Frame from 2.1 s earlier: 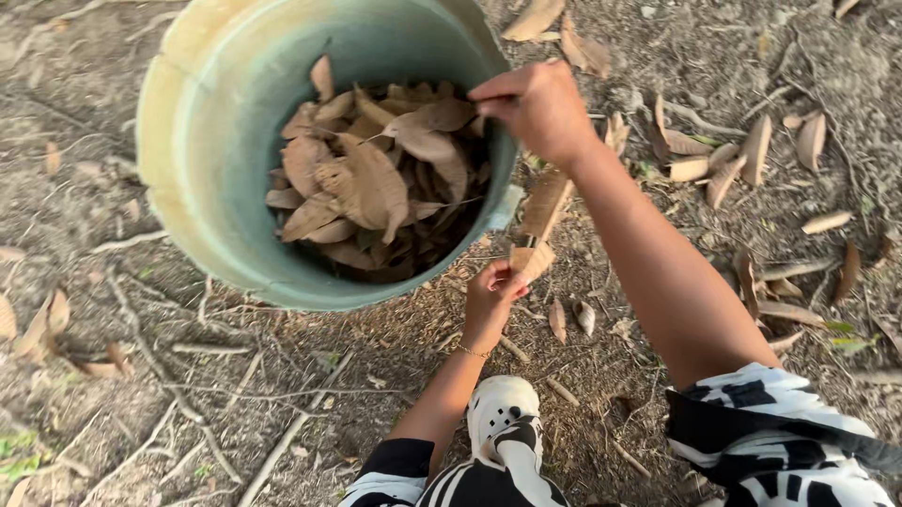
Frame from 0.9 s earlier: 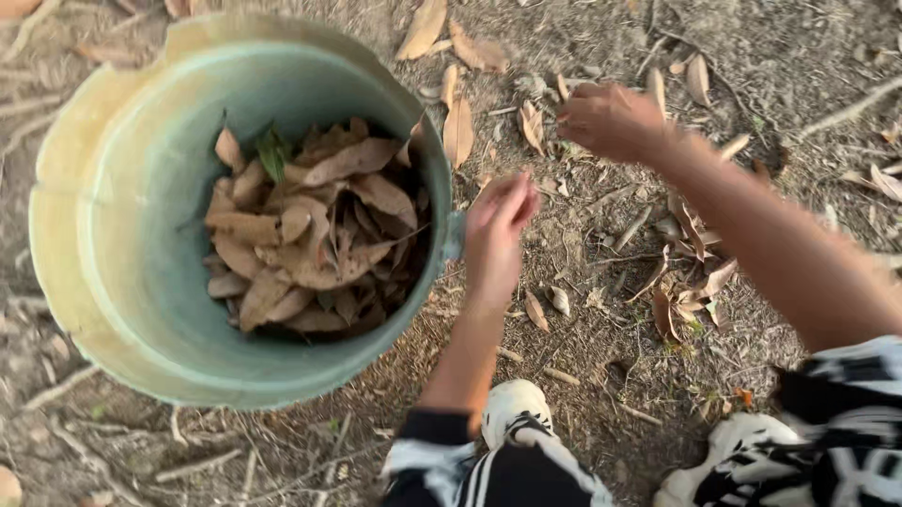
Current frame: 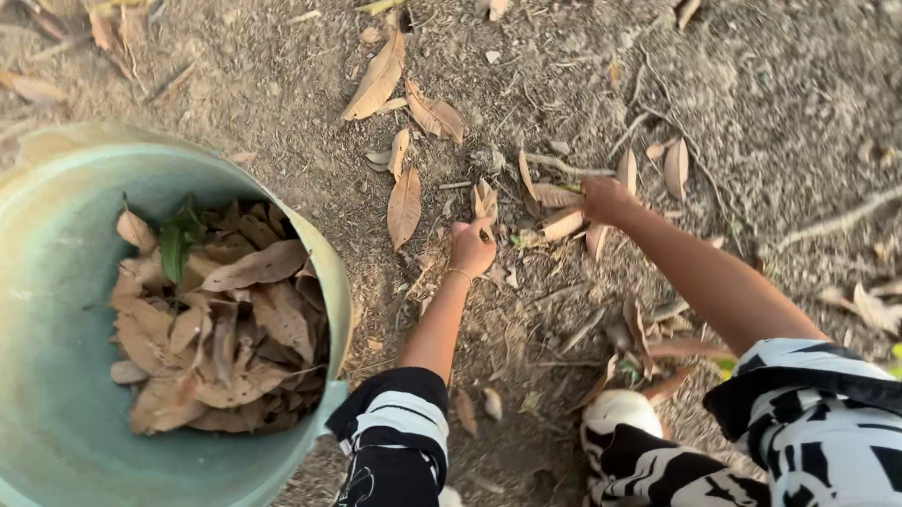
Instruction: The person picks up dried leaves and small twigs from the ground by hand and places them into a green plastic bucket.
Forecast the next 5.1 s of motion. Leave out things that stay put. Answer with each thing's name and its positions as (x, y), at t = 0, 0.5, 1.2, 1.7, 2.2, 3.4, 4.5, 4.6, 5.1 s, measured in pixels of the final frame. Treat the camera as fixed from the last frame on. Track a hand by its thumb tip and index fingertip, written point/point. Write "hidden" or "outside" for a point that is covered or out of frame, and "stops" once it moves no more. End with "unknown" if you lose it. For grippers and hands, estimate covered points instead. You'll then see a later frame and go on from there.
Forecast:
small crumpled tan leaf: (483, 201) (486, 205) (173, 338) hidden hidden hidden hidden hidden hidden
ribbed pale brown leaf: (557, 196) (549, 152) (196, 301) (196, 301) (196, 301) hidden hidden hidden hidden
flat oval tan leaf: (404, 207) (404, 207) (404, 207) (404, 207) (405, 201) (178, 228) (212, 279) stops
thin curled brown leaf: (527, 179) (527, 179) (527, 179) (527, 179) (479, 169) hidden hidden hidden hidden
pale tan leaf: hidden hidden hidden (491, 208) (491, 208) (491, 208) (474, 237) (474, 240) (390, 243)
small tan leaf: hidden hidden hidden (480, 195) (480, 195) (480, 195) (473, 217) (465, 217) (328, 171)
left hand: (490, 244)/(491, 224) (484, 232)/(483, 220) (214, 366)/(176, 337) (437, 293)/(403, 247) (415, 248)/(400, 232) (265, 343)/(224, 282) (459, 258)/(448, 237) (462, 258)/(455, 245) (390, 305)/(395, 303)
right hand: (579, 201)/(584, 191) (578, 145)/(578, 140) (285, 193)/(275, 183) (507, 172)/(507, 171) (508, 192)/(497, 184) (504, 163)/(499, 160) (484, 215)/(476, 211) (477, 218)/(470, 214) (345, 201)/(341, 186)

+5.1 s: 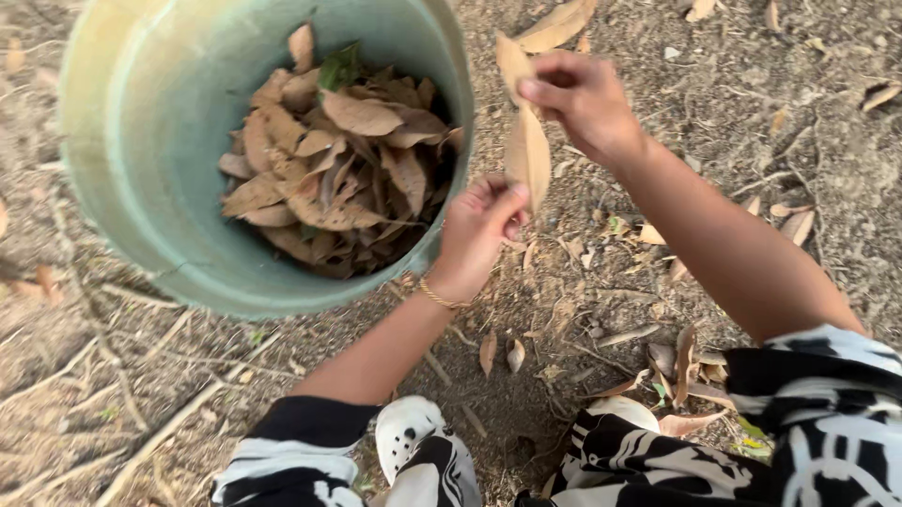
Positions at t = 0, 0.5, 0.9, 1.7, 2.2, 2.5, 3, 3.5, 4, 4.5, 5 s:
pale tan leaf: (528, 155) (354, 111) (341, 100) (341, 100) (341, 100) hidden hidden hidden hidden hidden hidden
small tan leaf: (513, 63) (412, 108) (412, 108) (412, 108) (412, 108) (412, 108) hidden hidden hidden hidden hidden
rolled cream leaf: (653, 234) (653, 234) (653, 234) (631, 228) (532, 131) (341, 104) (356, 103) stops
narrow greenish brown leaf: (685, 202) (685, 202) (685, 202) (682, 199) (602, 104) (488, 72) hidden hidden hidden hidden hidden
narrow pinkish brown leaf: (678, 269) (678, 269) (678, 269) (678, 269) (678, 269) (678, 269) (678, 269) (678, 269) (683, 256) (631, 247) (530, 259)
long tan leaf: (744, 218) (744, 218) (744, 218) (744, 218) (744, 218) (744, 218) (744, 218) (744, 218) (738, 223) (727, 179) (457, 65)
left hand: (522, 196)/(524, 197) (386, 132)/(387, 136) (635, 213)/(640, 210) (616, 239)/(620, 225) (522, 196)/(502, 145) (369, 178)/(325, 136) (419, 190)/(377, 151) (638, 213)/(662, 170) (675, 263)/(679, 263) (625, 242)/(634, 244) (513, 266)/(528, 245)
right hand: (528, 88)/(527, 76) (582, 75)/(574, 71) (724, 208)/(720, 198) (694, 224)/(688, 222) (614, 109)/(610, 110) (496, 80)/(493, 77) (484, 73)/(471, 56) (763, 205)/(761, 215) (699, 263)/(694, 284) (694, 231)/(689, 246) (488, 126)/(497, 152)

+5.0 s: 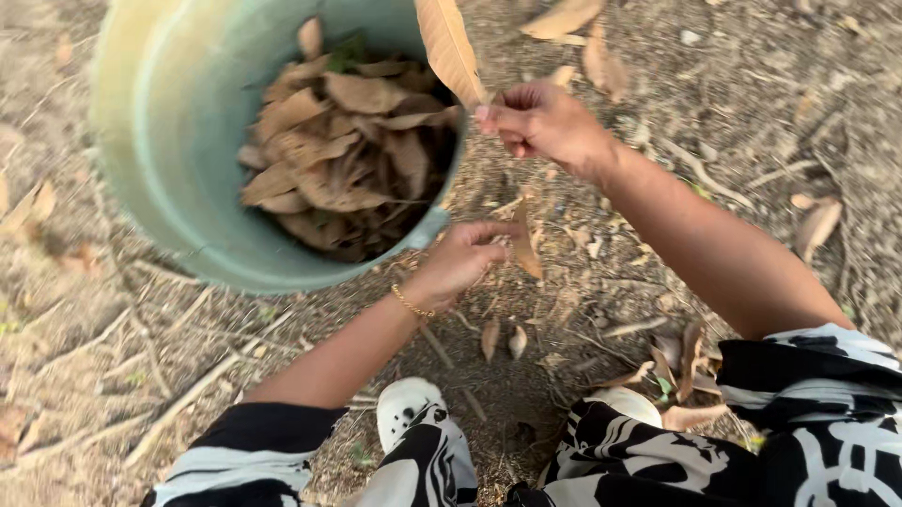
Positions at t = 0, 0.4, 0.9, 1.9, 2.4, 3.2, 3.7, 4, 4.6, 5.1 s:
green plastic bucket: (279, 127) (279, 127) (286, 132) (300, 110) (304, 82) (290, 97) stops
narrow pinkish brown leaf: (524, 242) (323, 88) hidden hidden hidden hidden hidden hidden hidden hidden
long tan leaf: (448, 49) (365, 89) (365, 89) hidden hidden hidden hidden hidden hidden hidden
broad speckled brown leaf: (605, 65) (605, 65) (607, 66) outside (305, 76) (305, 76) (305, 76) (305, 76) hidden hidden
large long tan leaf: (565, 16) (565, 16) (565, 16) (565, 16) (565, 16) (562, 38) outside outside outside outside
small narrow tan leaf: (561, 76) (561, 76) (561, 76) (561, 76) (561, 76) (549, 90) (553, 66) outside outside outside
left hand: (508, 249)/(524, 229) (373, 143)/(376, 110) (463, 205)/(462, 163) (452, 129)/(439, 104) (446, 36)/(442, 30) (535, 107)/(515, 98) (545, 80)/(545, 87) outside/(518, 6) outside outside
right hand: (480, 109)/(491, 136) (554, 59)/(551, 89) (603, 111)/(607, 98) outside outside outside outside outside outside outside

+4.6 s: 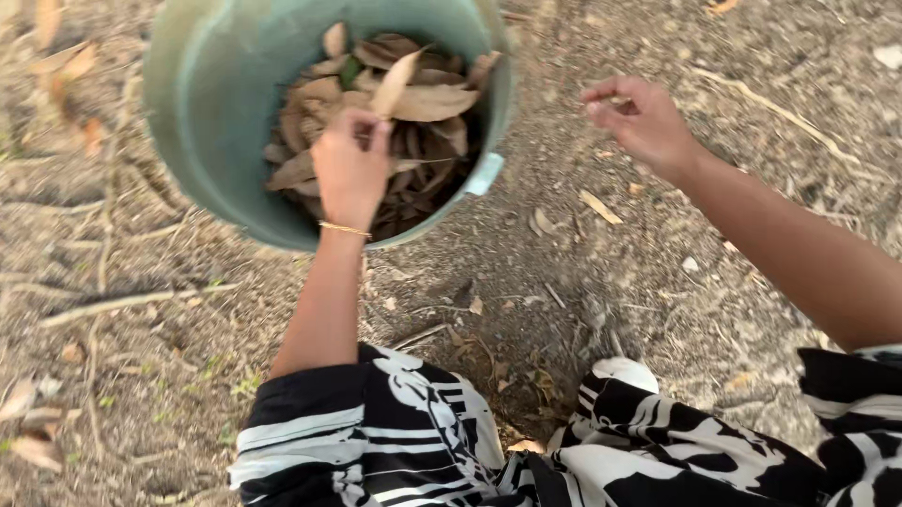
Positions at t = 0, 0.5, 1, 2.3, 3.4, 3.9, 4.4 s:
small narrow tan leaf: (395, 82) (416, 95) hidden hidden hidden hidden hidden
folded pale brown leaf: (758, 229) (758, 229) (758, 229) (755, 220) (391, 121) hidden hidden
oval pinkish brown leaf: hidden hidden (786, 251) (760, 245) (483, 36) (424, 87) (424, 87)
small slim tan leaf: (799, 281) (799, 281) (799, 281) (799, 281) hidden hidden (763, 255)
left hand: (389, 121)/(377, 121) (605, 187)/(613, 172) (717, 232)/(716, 230) (757, 227)/(742, 212) (367, 149)/(361, 136) (596, 157)/(599, 127) (683, 199)/(675, 202)
right hand: (590, 112)/(584, 101) (803, 202)/(800, 198) (807, 269)/(821, 256) (772, 262)/(778, 267) (525, 73)/(523, 86) (685, 101)/(689, 97) (747, 266)/(756, 280)

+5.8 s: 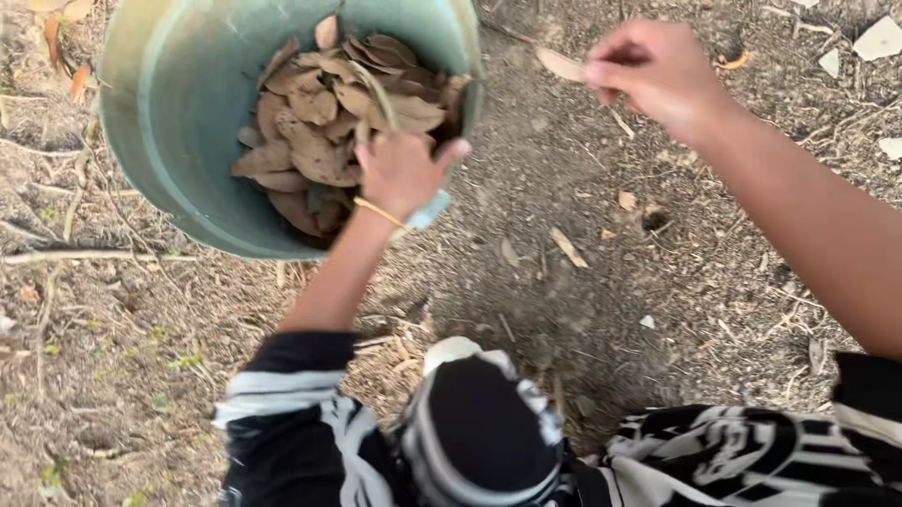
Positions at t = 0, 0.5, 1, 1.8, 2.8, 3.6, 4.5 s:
green plastic bucket: (289, 106) (300, 100) (305, 121) stops
long thin yellow-green leaf: (378, 96) (382, 75) stops
pointed olive-yellow leaf: hidden hidden outside outside (346, 89) (348, 73) (348, 73)
left hand: (466, 148)/(413, 165) (475, 102)/(458, 97) outside outside (355, 68)/(368, 75) outside outside
right hand: (592, 74)/(593, 71) outside outside outside outside outside outside

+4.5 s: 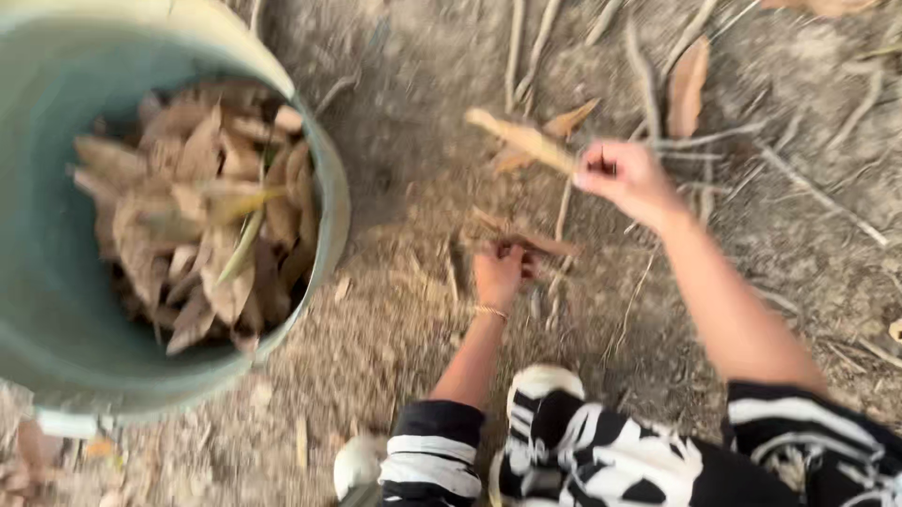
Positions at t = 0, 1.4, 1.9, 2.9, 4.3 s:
narrow reddish brown leaf: (528, 238) (200, 147) (200, 147) hidden hidden
pointed pinkish tan leaf: (513, 158) (526, 145) (525, 148) (161, 214) (176, 248)
long thin grey twig: (747, 134) (732, 136) (721, 149) (228, 151) (239, 162)
left hand: (516, 245)/(524, 246) (507, 173)/(499, 164) (489, 172)/(495, 157) (181, 309)/(160, 274) (372, 178)/(363, 146)
right hand: (576, 181)/(579, 177) (676, 154)/(670, 125) (660, 165)/(663, 156) (232, 149)/(219, 140) (554, 122)/(561, 93)

